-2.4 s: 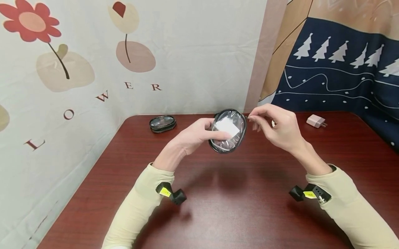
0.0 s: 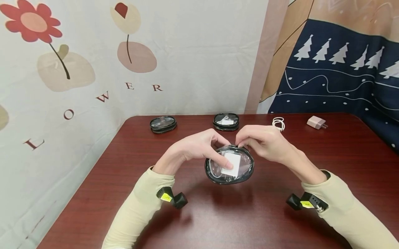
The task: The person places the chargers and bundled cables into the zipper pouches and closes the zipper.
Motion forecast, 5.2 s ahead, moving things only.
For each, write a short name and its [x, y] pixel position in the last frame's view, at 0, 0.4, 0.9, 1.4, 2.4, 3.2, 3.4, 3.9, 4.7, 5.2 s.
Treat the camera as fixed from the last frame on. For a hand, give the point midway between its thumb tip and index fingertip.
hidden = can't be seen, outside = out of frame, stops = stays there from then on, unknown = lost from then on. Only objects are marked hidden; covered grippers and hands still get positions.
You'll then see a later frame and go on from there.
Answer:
clear zipper pouch with black trim: [230, 165] [231, 162] [231, 144] [220, 119] [205, 106] [200, 114] [200, 115] [200, 119] [203, 121] [203, 121]
left hand: [227, 164] [227, 162] [226, 144] [214, 121] [200, 107] [192, 113] [192, 115] [191, 117] [192, 117] [188, 113]
right hand: [232, 144] [233, 141] [241, 124] [244, 116] [252, 109] [255, 110] [257, 110] [261, 112] [263, 110] [267, 108]

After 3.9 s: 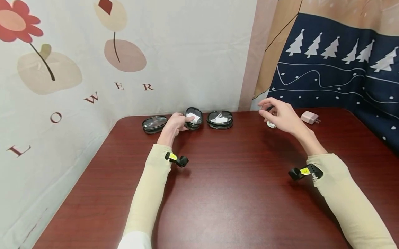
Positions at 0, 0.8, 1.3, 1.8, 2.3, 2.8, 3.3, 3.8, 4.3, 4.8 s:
left hand: [184, 117] [185, 117] [180, 112] [168, 113] [160, 115] [156, 119] [151, 123] [150, 126] [150, 122] [152, 120]
right hand: [254, 109] [256, 107] [260, 105] [268, 106] [266, 113] [268, 118] [273, 122] [276, 123] [274, 122] [272, 118]

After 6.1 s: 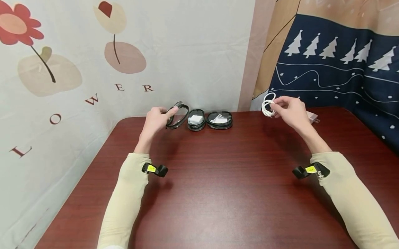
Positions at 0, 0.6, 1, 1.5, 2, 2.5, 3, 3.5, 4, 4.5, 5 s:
clear zipper pouch with black trim: [177, 116] [189, 114] [196, 113] [206, 117] [216, 121] [221, 122] [224, 123] [227, 127] [226, 126] [222, 125] [226, 125]
coiled white cable: [269, 105] [262, 103] [258, 102] [252, 104] [238, 113] [233, 121] [233, 122] [228, 125] stops
left hand: [167, 113] [179, 110] [184, 109] [196, 114] [207, 119] [212, 121] [216, 121] [222, 126] [221, 126] [216, 123] [220, 121]
right hand: [267, 104] [260, 103] [256, 102] [249, 104] [235, 114] [229, 122] [229, 123] [230, 126] [227, 127] [227, 126] [230, 127]

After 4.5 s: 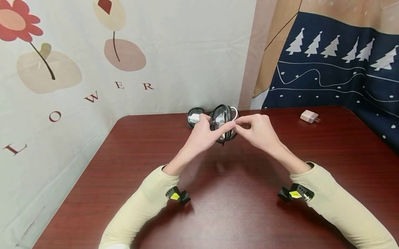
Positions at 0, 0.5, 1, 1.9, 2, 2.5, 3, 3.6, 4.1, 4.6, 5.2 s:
coiled white cable: [226, 122] [226, 124] [226, 124] [224, 128] [224, 129] [223, 129] stops
left hand: [217, 122] [220, 120] [221, 121] [226, 118] [226, 118] [223, 120] [224, 123] stops
right hand: [228, 125] [231, 126] [232, 128] [228, 124] [228, 124] [235, 113] [259, 97] [286, 90] [302, 94] [314, 101] [310, 110]

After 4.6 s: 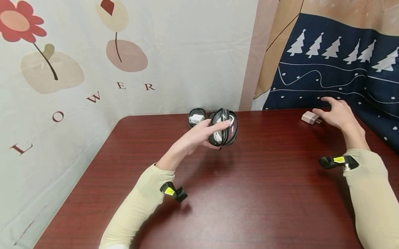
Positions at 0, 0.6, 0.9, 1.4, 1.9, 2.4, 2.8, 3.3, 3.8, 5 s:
white plug charger: [310, 118] [310, 118] [311, 117] [313, 117] [315, 113] [312, 105] [310, 99] [303, 93] [293, 90] [264, 100]
right hand: [316, 102] [311, 111] [308, 116] [312, 119] [312, 115] [310, 106] [308, 99] [301, 94] [291, 91] [263, 102]

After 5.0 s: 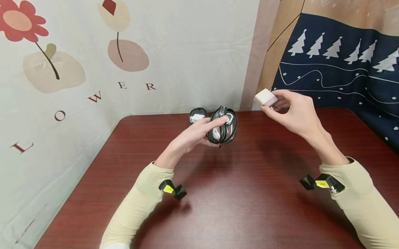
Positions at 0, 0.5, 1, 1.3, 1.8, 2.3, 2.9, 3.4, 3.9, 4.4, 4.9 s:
white plug charger: [266, 99] [255, 105] [244, 114] [241, 118] [239, 120] [238, 120] [238, 118] [236, 117] [237, 119] [234, 122] [226, 124]
right hand: [264, 102] [253, 108] [241, 118] [237, 122] [234, 124] [233, 124] [233, 123] [232, 122] [234, 124] [229, 126] [232, 129]

